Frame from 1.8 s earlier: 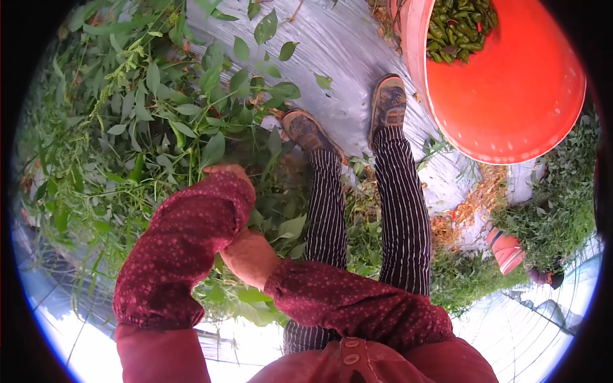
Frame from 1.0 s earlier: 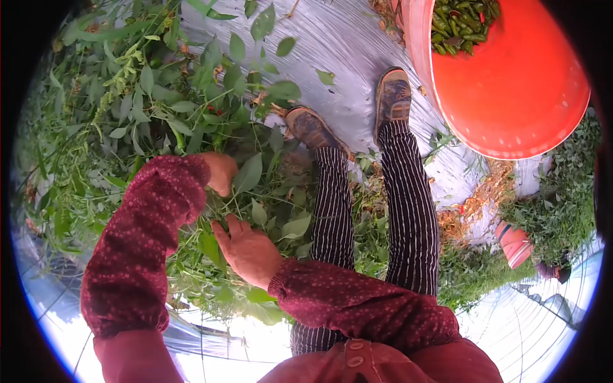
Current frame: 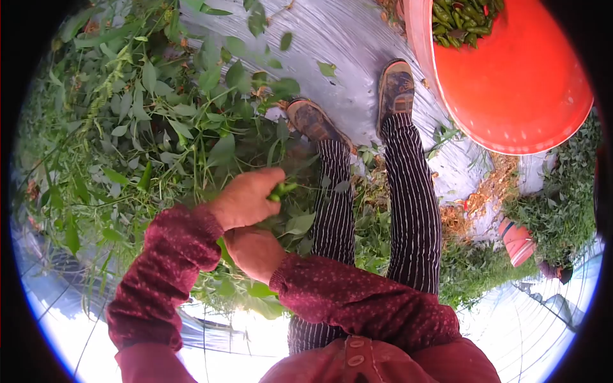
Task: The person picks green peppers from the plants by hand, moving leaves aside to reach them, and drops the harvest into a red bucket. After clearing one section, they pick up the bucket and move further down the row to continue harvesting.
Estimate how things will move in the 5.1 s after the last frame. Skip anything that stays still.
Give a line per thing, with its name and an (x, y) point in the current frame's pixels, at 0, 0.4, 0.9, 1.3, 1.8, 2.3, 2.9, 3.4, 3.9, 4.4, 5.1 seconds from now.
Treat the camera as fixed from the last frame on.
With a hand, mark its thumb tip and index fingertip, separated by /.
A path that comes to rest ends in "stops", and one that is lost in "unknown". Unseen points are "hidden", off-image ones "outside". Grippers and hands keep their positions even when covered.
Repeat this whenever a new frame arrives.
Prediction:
handful of green peppers: (281, 191) (560, 135) hidden hidden hidden hidden hidden hidden hidden hidden hidden
leafy pepper plant: (225, 163) (221, 150) (227, 150) (233, 153) (225, 164) (221, 122) (230, 145) (229, 163) (252, 173) (260, 156) (219, 154)
left hand: (276, 207)/(280, 191) (533, 163)/(525, 119) (303, 150)/(306, 145) (287, 154)/(286, 145) (307, 183)/(308, 179) (280, 106)/(278, 93) (286, 148)/(289, 138) (328, 214)/(330, 207) (252, 136)/(251, 133) (253, 129)/(249, 130) (270, 161)/(263, 143)
right hand: (236, 246)/(233, 229) (233, 249)/(226, 229) (237, 250)/(233, 242) (242, 253)/(236, 241) (241, 258)/(239, 258) (248, 250)/(243, 229) (243, 256)/(238, 240) (236, 254)/(225, 248) (245, 246)/(238, 228) (243, 245)/(236, 227) (249, 254)/(242, 245)

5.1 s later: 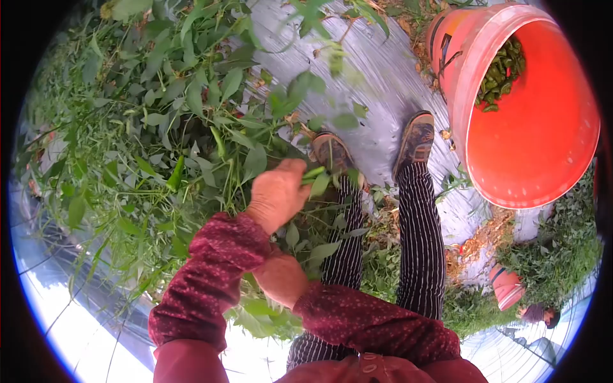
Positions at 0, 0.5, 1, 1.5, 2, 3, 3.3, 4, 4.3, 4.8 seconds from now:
handful of green peppers: (311, 176) (284, 155) (256, 133) (228, 112) (232, 119) (242, 135) (448, 224) hidden hidden hidden
leafy pepper plant: (249, 172) (270, 191) (262, 190) (255, 187) (264, 186) (268, 195) (245, 188) (265, 195) (271, 191) (266, 190)
left hand: (303, 189)/(299, 171) (247, 178)/(252, 165) (227, 144)/(229, 137) (235, 124)/(240, 112) (244, 149)/(249, 137) (257, 154)/(256, 144) (443, 255)/(448, 214) (258, 167)/(252, 159) (251, 156)/(252, 141) (261, 160)/(253, 144)
right hand: (263, 272)/(257, 262) (261, 269)/(256, 248) (260, 267)/(256, 247) (259, 264)/(253, 242) (256, 262)/(256, 250) (258, 268)/(254, 250) (233, 265)/(233, 247) (260, 264)/(259, 248) (264, 261)/(261, 245) (255, 263)/(249, 247)

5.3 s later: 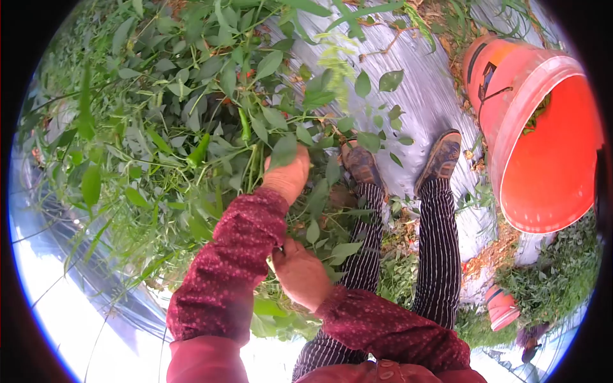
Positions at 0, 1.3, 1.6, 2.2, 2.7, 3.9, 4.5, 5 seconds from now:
green pepper: (244, 125) hidden (214, 158) (519, 247) hidden hidden hidden hidden
leafy pepper plant: (297, 196) (259, 195) (267, 190) (267, 183) (275, 194) hidden hidden hidden
leafy pepper plant: hidden hidden hidden hidden hidden (304, 180) (313, 166) (303, 169)
left hand: (296, 163)/(297, 157) (196, 172)/(193, 155) (207, 165)/(210, 146) (513, 274)/(521, 231) (228, 155)/(218, 126) (336, 244)/(345, 234) (338, 192)/(332, 176) (335, 197)/(327, 181)
right hand: (281, 268)/(280, 253) (280, 266)/(272, 245) (279, 266)/(275, 246) (270, 275)/(261, 254) (304, 270)/(288, 243) (332, 194)/(322, 183) (332, 184)/(314, 165) (341, 193)/(314, 174)

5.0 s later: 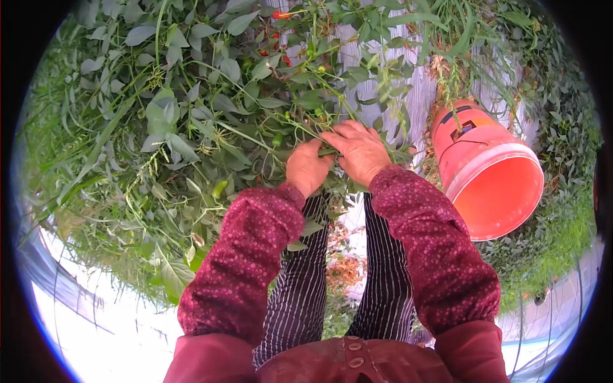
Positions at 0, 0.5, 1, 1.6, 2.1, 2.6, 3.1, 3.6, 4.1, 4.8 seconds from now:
handful of green peppers: hidden hidden hidden hidden hidden hidden hidden hidden (288, 168) (385, 177)
leafy pepper plant: (311, 124) (308, 156) (300, 164) (329, 156) (345, 153) (319, 148) (333, 133) (342, 130) (339, 118) (339, 118)
left hand: (330, 161)/(323, 144) (342, 192)/(336, 179) (330, 210)/(330, 198) (348, 201)/(340, 184) (297, 215)/(314, 198) (298, 196)/(292, 183) (273, 183)/(274, 171) (259, 165)/(257, 154) (290, 192)/(281, 164) (275, 62)/(277, 45)
right hand: (343, 159)/(327, 134) (336, 165)/(329, 157) (345, 161)/(327, 137) (357, 199)/(347, 193) (397, 172)/(391, 168) (319, 186)/(324, 173) (329, 157)/(329, 162) (341, 154)/(338, 156) (324, 185)/(328, 158) (413, 154)/(386, 145)

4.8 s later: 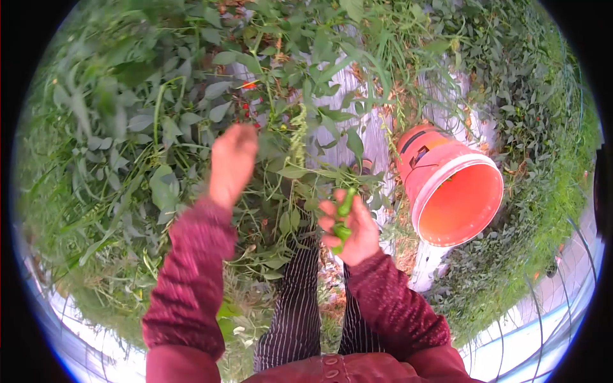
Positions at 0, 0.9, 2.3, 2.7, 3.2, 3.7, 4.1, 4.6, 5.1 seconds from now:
leafy pepper plant: (306, 172) (335, 173) (328, 226) (326, 229) (315, 227) (318, 222) (310, 215) (311, 208) (311, 219)
left hand: (252, 145)/(251, 130) (294, 189)/(305, 171) (279, 224)/(295, 207) (293, 235)/(304, 214) (284, 232)/(292, 213) (296, 226)/(300, 207) (249, 229)/(257, 209) (288, 246)/(289, 239) (295, 279)/(306, 269)
right hand: (361, 198)/(340, 195) (409, 190)/(400, 182) (332, 251)/(321, 241) (327, 256)/(308, 240) (341, 231)/(341, 221) (295, 248)/(292, 235) (295, 251)/(301, 233) (302, 250)/(309, 229) (310, 247)/(309, 224)

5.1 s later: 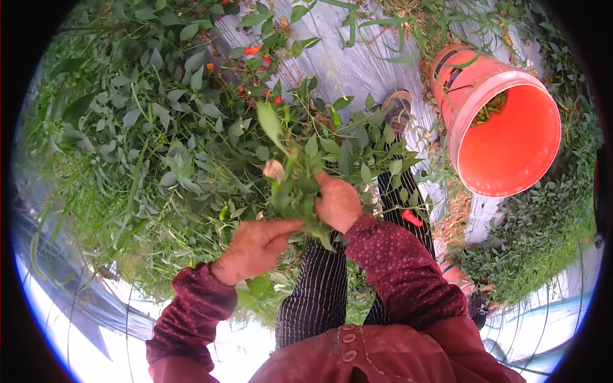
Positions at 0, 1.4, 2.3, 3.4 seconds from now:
leafy pepper plant: (311, 168) (325, 156) (310, 162) (288, 96)
left hand: (286, 242)/(299, 229) (297, 182)/(295, 168) (284, 218)/(291, 207) (276, 176)/(271, 180)
right hand: (319, 200)/(316, 173) (309, 193)/(320, 173) (302, 190)/(303, 167) (281, 135)/(279, 128)

